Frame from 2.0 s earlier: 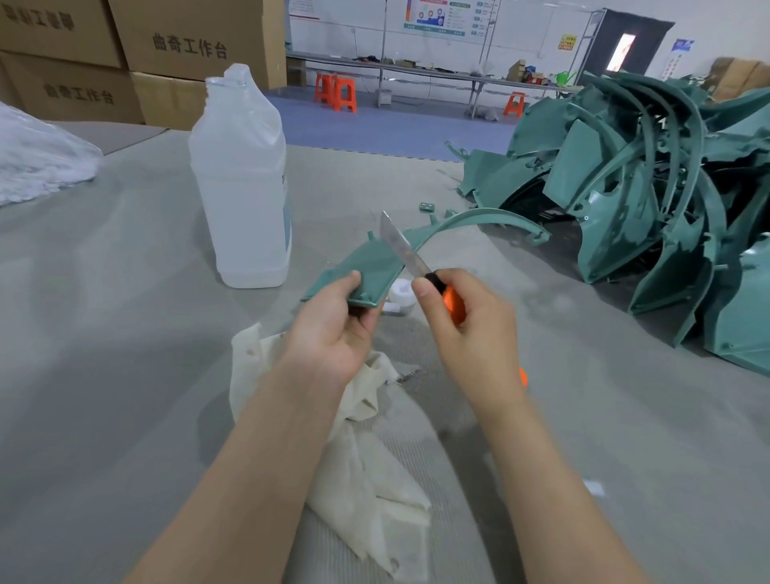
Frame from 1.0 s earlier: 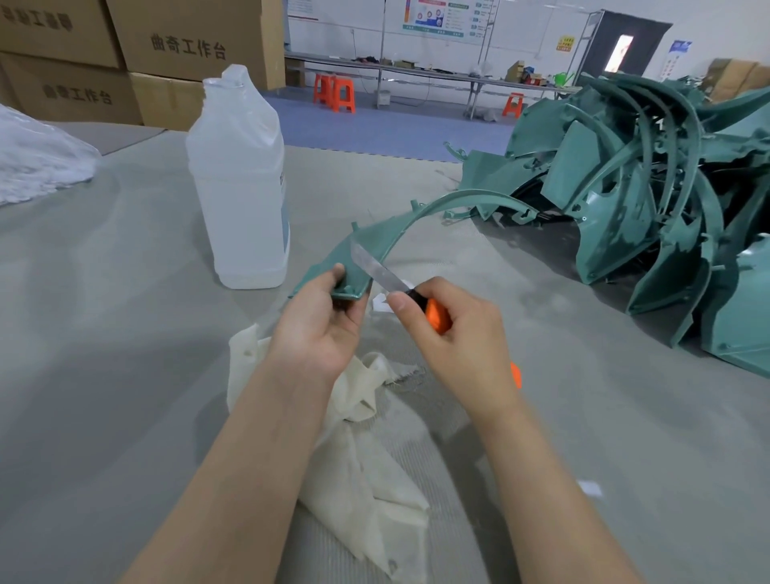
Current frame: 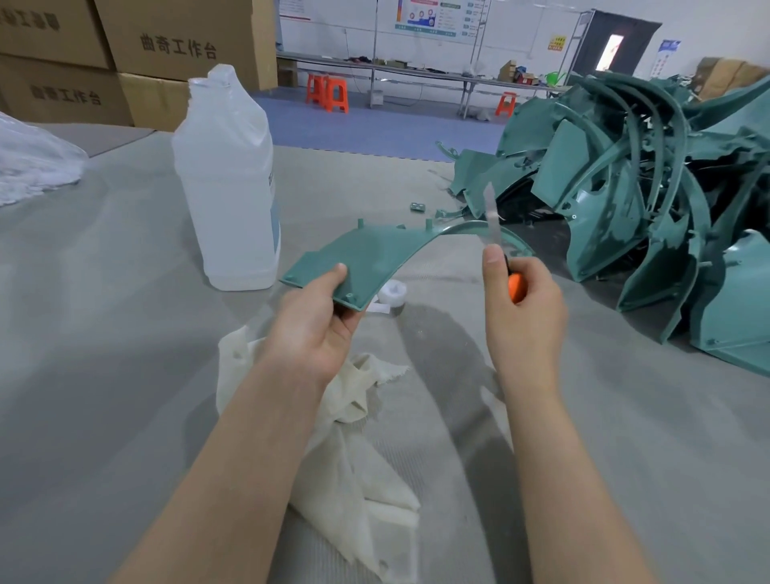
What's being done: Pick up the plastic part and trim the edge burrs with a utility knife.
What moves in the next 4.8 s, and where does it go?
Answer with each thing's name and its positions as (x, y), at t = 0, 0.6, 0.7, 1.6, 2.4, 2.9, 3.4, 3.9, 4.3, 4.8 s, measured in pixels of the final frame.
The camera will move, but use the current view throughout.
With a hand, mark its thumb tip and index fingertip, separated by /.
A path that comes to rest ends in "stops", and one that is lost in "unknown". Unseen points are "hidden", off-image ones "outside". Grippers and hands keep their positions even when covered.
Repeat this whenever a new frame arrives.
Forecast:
green curved plastic part: (367, 256) (375, 253) (371, 250) (353, 237) (363, 251) (360, 244) (380, 219) (429, 285) (417, 285) (385, 311)
orange utility knife: (514, 285) (470, 308) (475, 306) (407, 315) (455, 298) (544, 319) (490, 292) (520, 298) (502, 315) (537, 284)
left hand: (347, 266)/(354, 256) (353, 252)/(350, 232) (350, 252)/(343, 231) (329, 253)/(339, 243) (348, 260)/(354, 248) (331, 254)/(333, 237) (361, 235)/(361, 240) (398, 285)/(393, 275) (393, 241)/(382, 256) unknown
right hand: (489, 245)/(490, 282) (424, 272)/(423, 301) (434, 270)/(435, 295) (375, 294)/(384, 312) (427, 267)/(435, 293) (543, 242)/(528, 272) (446, 250)/(460, 229) (499, 241)/(502, 255) (507, 233)/(491, 249) (568, 215)/(526, 219)

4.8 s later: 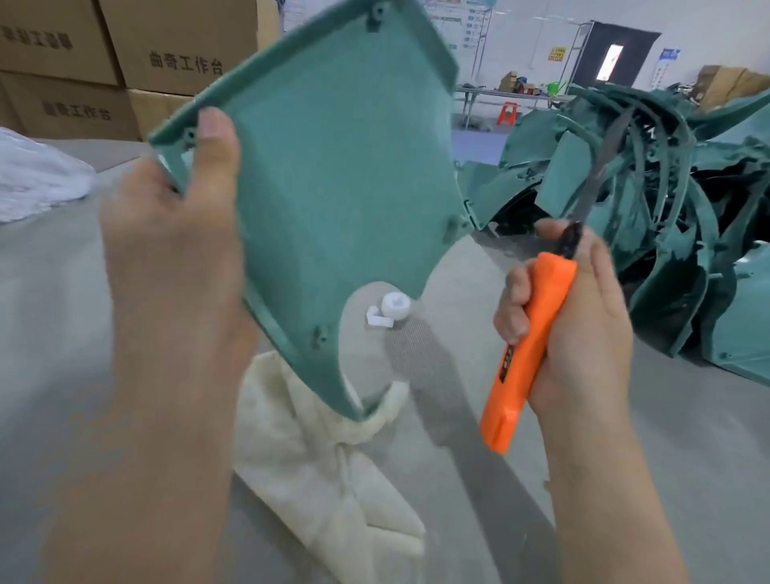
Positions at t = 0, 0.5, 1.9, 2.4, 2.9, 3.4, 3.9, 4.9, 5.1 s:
green curved plastic part: (388, 328) (361, 351) (401, 215) (398, 260) (400, 270) (391, 267) (395, 274) (382, 252) (383, 254)
orange utility knife: (544, 301) (486, 364) (497, 321) (487, 323) (475, 323) (472, 326) (448, 323) (478, 318) (464, 320)
right hand: (574, 232)/(531, 236) (467, 287)/(466, 304) (488, 268)/(502, 248) (479, 264)/(512, 212) (464, 267)/(496, 211) (460, 265)/(488, 208) (433, 274)/(460, 208) (464, 263)/(504, 205) (449, 267)/(481, 206)

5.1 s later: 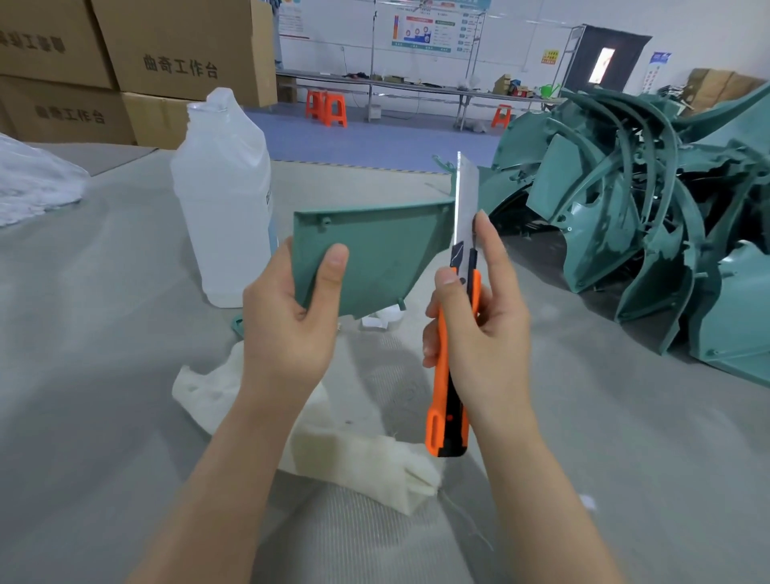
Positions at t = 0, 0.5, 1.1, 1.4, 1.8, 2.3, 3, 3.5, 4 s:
green curved plastic part: (375, 255) (376, 264) (367, 277) (402, 325) (411, 342) (385, 360) (379, 364) stops
orange utility knife: (455, 319) (430, 324) (416, 320) (475, 301) (477, 313) (472, 326) (461, 375) (440, 387) (452, 383)
left hand: (334, 243)/(346, 244) (342, 243)/(353, 252) (383, 280)/(386, 281) (416, 303)/(392, 318) (409, 319)/(377, 345) (379, 317)/(345, 335) (384, 318)/(353, 332) (384, 318)/(360, 332) (385, 318)/(350, 337)
right hand: (440, 268)/(470, 208) (410, 280)/(435, 211) (384, 300)/(415, 209) (421, 277)/(450, 259) (441, 275)/(463, 286) (464, 265)/(454, 283) (431, 307)/(425, 340) (398, 325)/(402, 361) (416, 316)/(416, 350)

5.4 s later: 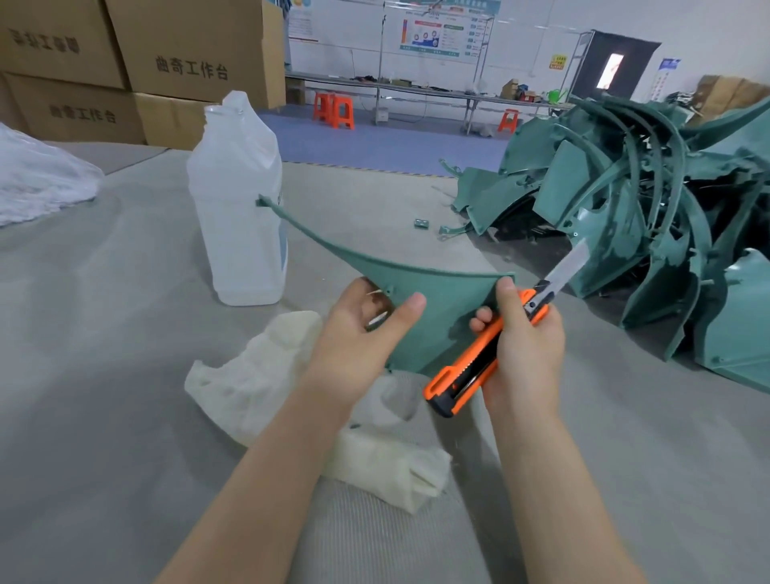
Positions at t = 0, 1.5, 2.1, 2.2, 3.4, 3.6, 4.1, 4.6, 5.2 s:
green curved plastic part: (427, 311) (378, 297) (373, 297) (373, 297) (374, 299) (375, 299) (364, 284) (375, 298) (367, 286)
orange utility knife: (499, 335) (450, 371) (425, 377) (425, 376) (428, 378) (428, 379) (420, 379) stops
left hand: (420, 295)/(411, 283) (367, 273)/(351, 262) (370, 273)/(354, 266) (370, 273)/(354, 267) (371, 274)/(353, 269) (372, 276)/(354, 269) (371, 279)/(358, 274) (373, 276)/(358, 269) (381, 280)/(368, 278)
right hand: (504, 275)/(511, 294) (438, 294)/(423, 333) (411, 297)/(399, 342) (411, 296)/(399, 342) (411, 297)/(403, 343) (410, 298)/(401, 344) (407, 294)/(387, 339) (411, 296)/(397, 342) (408, 294)/(393, 342)

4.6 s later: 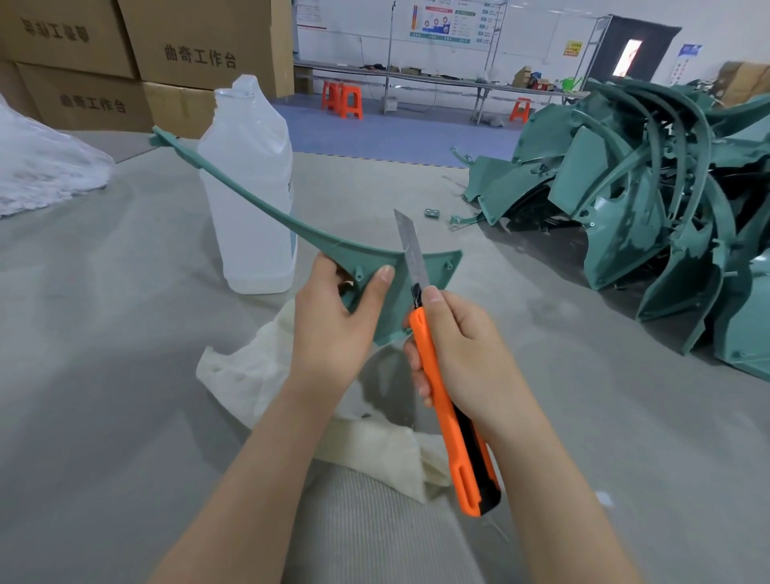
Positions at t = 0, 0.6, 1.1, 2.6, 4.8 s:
green curved plastic part: (387, 287) (379, 274) (373, 268) (379, 265) hidden
left hand: (386, 264)/(370, 257) (393, 268)/(380, 266) (385, 274)/(378, 269) (397, 272)/(386, 271) unknown
right hand: (424, 285)/(409, 331) (421, 282)/(406, 330) (410, 290)/(399, 339) (424, 276)/(394, 320) unknown

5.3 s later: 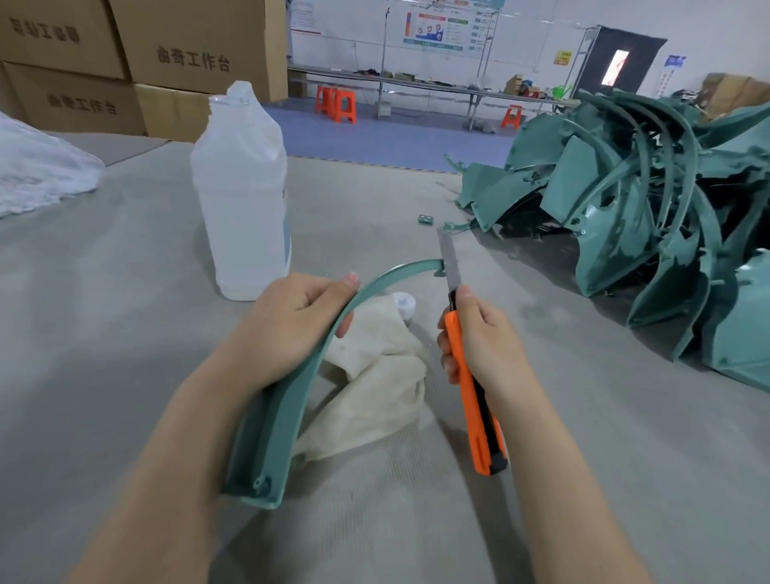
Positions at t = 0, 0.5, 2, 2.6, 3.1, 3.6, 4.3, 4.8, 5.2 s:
green curved plastic part: (283, 403) (283, 408) (282, 402) (281, 401) (320, 423) (318, 413) (314, 414) (327, 422) (305, 406)
orange utility knife: (467, 361) (472, 362) (410, 369) (428, 364) (421, 355) (477, 345) (441, 361) (433, 361) (478, 346)
left hand: (355, 268)/(340, 326) (354, 272)/(336, 330) (334, 269)/(328, 329) (331, 268)/(339, 322) (357, 283)/(345, 326) (350, 284)/(349, 322) (359, 283)/(330, 327) (375, 294)/(345, 333) (347, 270)/(328, 316)
right hand: (461, 283)/(440, 325) (463, 286)/(447, 326) (383, 303)/(401, 358) (401, 290)/(398, 353) (368, 307)/(388, 342) (437, 298)/(453, 327) (414, 288)/(419, 344) (391, 309)/(393, 336) (456, 280)/(455, 313)

